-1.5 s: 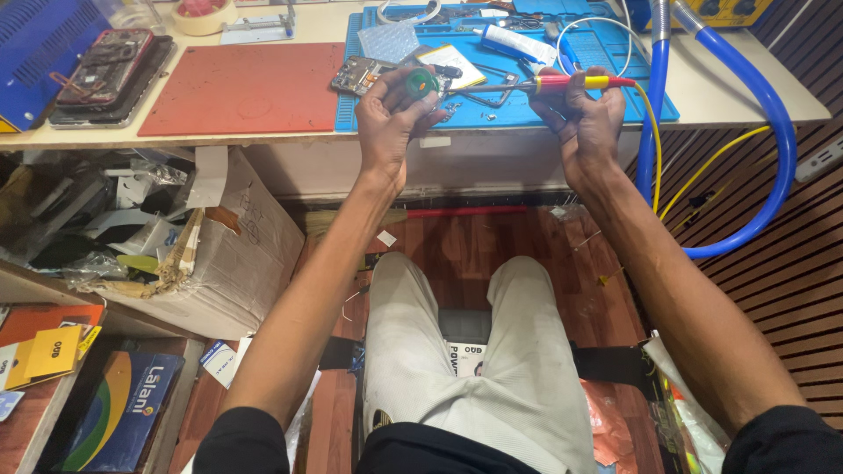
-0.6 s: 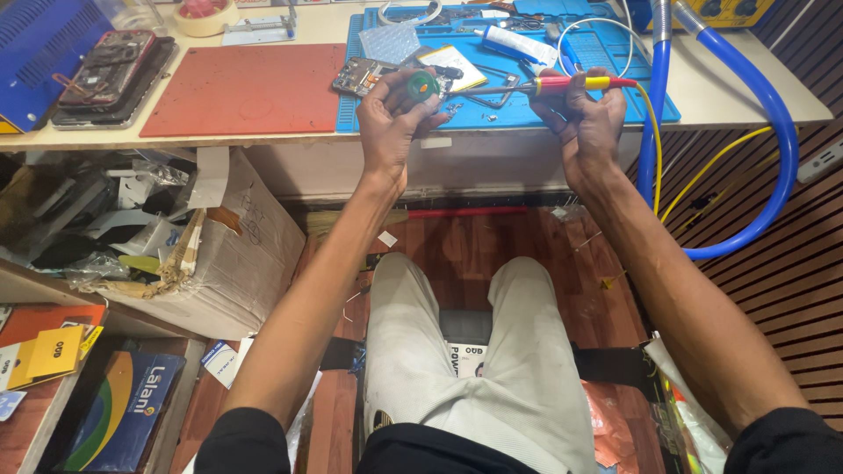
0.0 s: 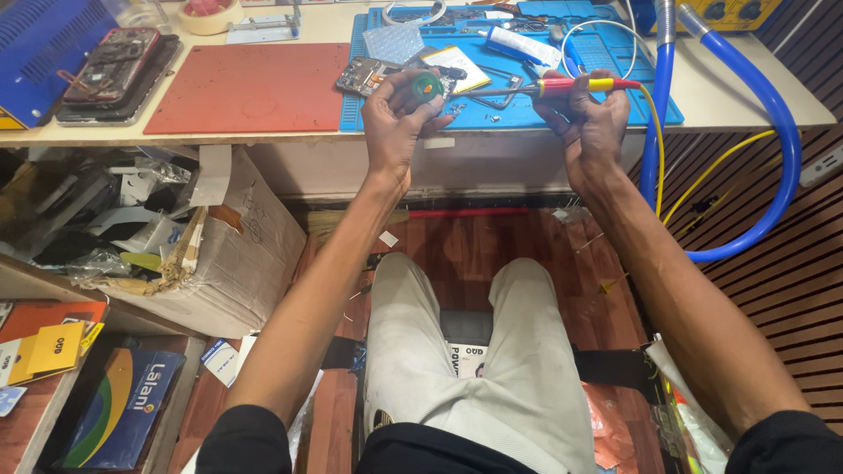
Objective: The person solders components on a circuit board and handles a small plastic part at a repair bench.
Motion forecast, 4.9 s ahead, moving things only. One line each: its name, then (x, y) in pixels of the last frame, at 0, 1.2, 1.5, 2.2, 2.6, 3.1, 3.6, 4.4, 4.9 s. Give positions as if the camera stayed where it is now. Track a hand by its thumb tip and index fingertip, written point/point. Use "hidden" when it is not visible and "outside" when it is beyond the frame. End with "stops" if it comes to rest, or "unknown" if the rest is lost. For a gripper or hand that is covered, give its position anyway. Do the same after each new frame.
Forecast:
green solder wire spool: (427, 87) (371, 95) stops
left hand: (442, 101)/(428, 76) (457, 118)/(445, 109) (457, 118)/(444, 115) (454, 99)/(445, 90) (450, 106)/(448, 81) stops
right hand: (581, 74)/(593, 73) (601, 75)/(614, 80) (591, 76)/(610, 72) (596, 76)/(615, 68) (595, 76)/(626, 61) (590, 79)/(616, 67) stops

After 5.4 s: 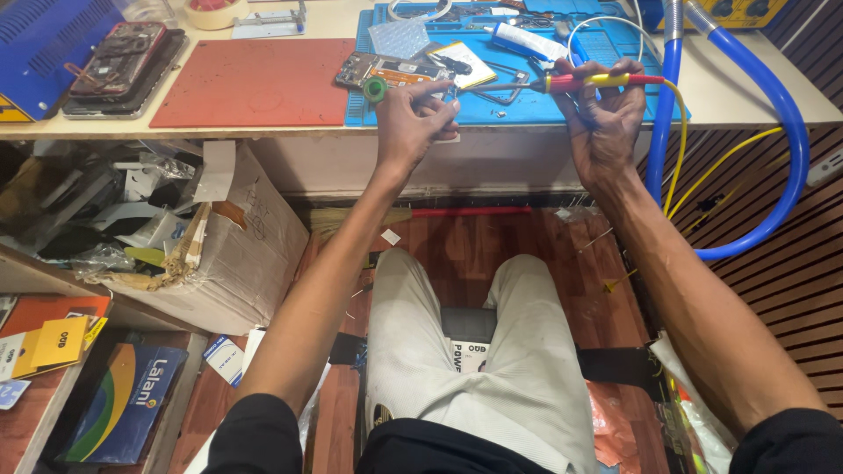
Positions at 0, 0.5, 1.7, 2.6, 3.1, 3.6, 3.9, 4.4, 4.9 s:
red and yellow soldering iron: (565, 83) (566, 83) (563, 83) (563, 85) (562, 84) (567, 82) (578, 75) (595, 63) (592, 52)
left hand: (457, 103)/(451, 81) (456, 103)/(451, 81) (453, 103)/(449, 80) (453, 103)/(449, 82) (453, 104)/(449, 81) (449, 99)/(441, 81) (458, 100)/(458, 90) (497, 110)/(506, 97) (485, 112)/(495, 111)
right hand: (584, 82)/(611, 66) (584, 80)/(612, 66) (585, 79)/(611, 66) (584, 81)/(609, 66) (583, 81)/(609, 67) (588, 81)/(613, 67) (600, 77)/(623, 66) (615, 69)/(638, 63) (612, 62)/(638, 56)

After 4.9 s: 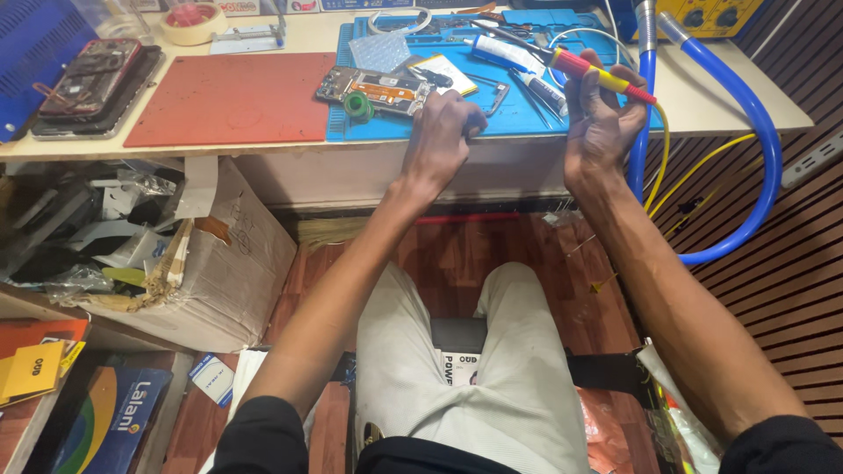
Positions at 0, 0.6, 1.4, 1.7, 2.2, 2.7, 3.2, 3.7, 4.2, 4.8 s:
red and yellow soldering iron: (572, 65) (555, 64) (483, 84) (463, 87) (424, 83) (449, 105) (452, 109) (450, 112) stops
black tweezers: (529, 99) (529, 99) (529, 99) (529, 99) (529, 99) (525, 90) (552, 53) (550, 95) (552, 113) (549, 116)
left hand: (470, 123)/(480, 122) (471, 104)/(473, 96) (494, 101)/(494, 92) (481, 90)/(487, 83) (446, 87)/(450, 77) (472, 115)/(474, 106) (475, 120)/(474, 108) (473, 123)/(473, 109) stops
right hand: (591, 74)/(615, 67) (588, 76)/(596, 73) (529, 107)/(533, 94) (502, 125)/(500, 109) (506, 155)/(499, 159) (532, 108)/(548, 102) (556, 79)/(551, 66) (527, 86)/(525, 88) (508, 119)/(523, 109) (499, 126)/(516, 115)

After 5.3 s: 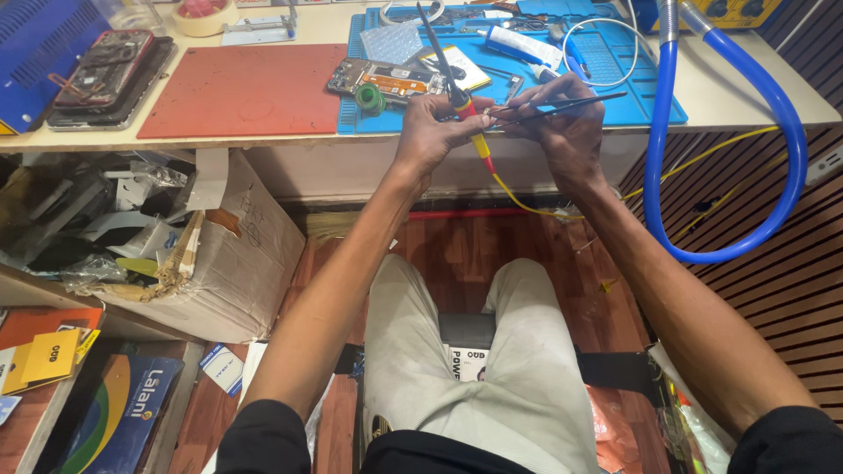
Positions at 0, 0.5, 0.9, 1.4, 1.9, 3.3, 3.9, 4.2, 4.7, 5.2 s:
right hand: (517, 110)/(532, 103) (519, 111)/(533, 104) (525, 110)/(537, 100) (518, 108)/(536, 99) (524, 95)/(541, 92) (521, 107)/(541, 97) stops

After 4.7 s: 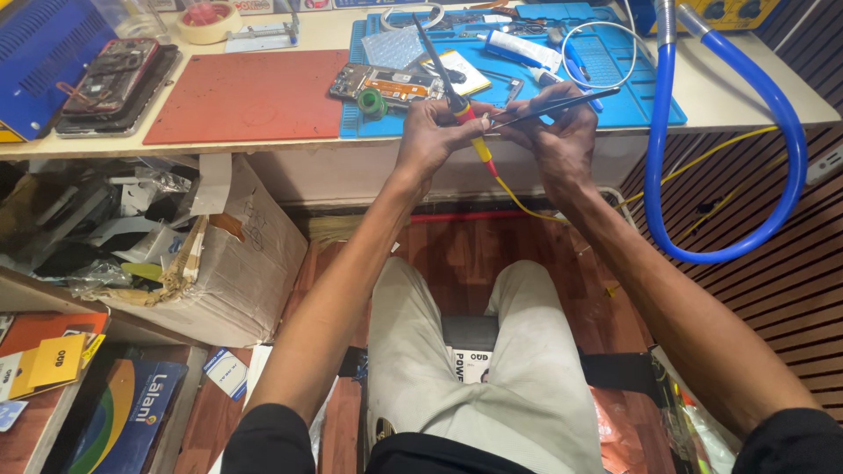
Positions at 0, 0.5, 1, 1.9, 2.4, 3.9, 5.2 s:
black tweezers: (558, 107) (557, 106) (556, 107) (559, 108) (560, 106) (546, 84) (546, 84)
left hand: (488, 124)/(490, 109) (489, 125)/(490, 111) (487, 126)/(488, 110) (489, 128)/(490, 112) (490, 127)/(491, 111) (482, 120)/(491, 110) (504, 114)/(501, 103)
right hand: (520, 115)/(539, 99) (521, 115)/(540, 99) (518, 117)/(538, 101) (521, 118)/(540, 102) (519, 116)/(539, 101) (556, 89)/(581, 55) (510, 110)/(507, 98)

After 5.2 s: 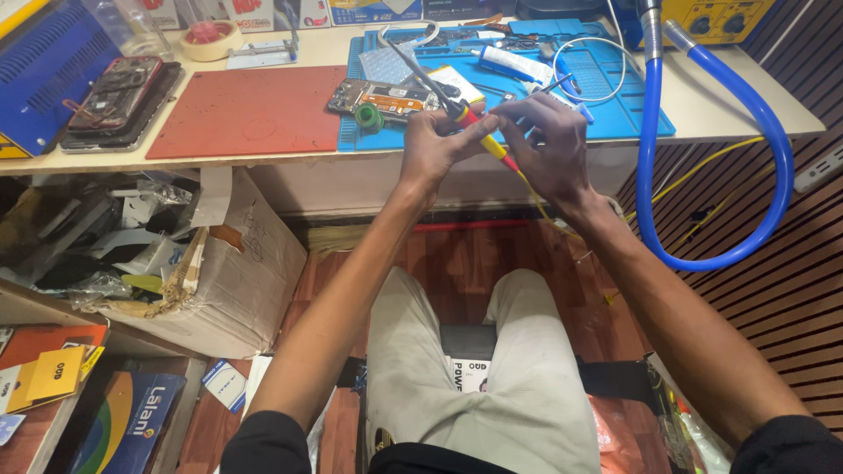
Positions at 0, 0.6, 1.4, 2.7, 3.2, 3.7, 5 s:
red and yellow soldering iron: (465, 117) (447, 97) (446, 115) (452, 125) (450, 129) (444, 125) (449, 131)
white flux syringe: (556, 99) (556, 99) (556, 99) (550, 96) (544, 106) (546, 95) (535, 109)
left hand: (493, 122)/(490, 113) (466, 91)/(472, 79) (467, 115)/(471, 112) (477, 134)/(480, 123) (474, 139)/(475, 128) stops
right hand: (499, 119)/(496, 107) (474, 159)/(468, 142) (546, 116)/(572, 95) (531, 99)/(562, 85) (519, 110)/(544, 101) (517, 102)/(548, 93) (516, 113)/(545, 98)

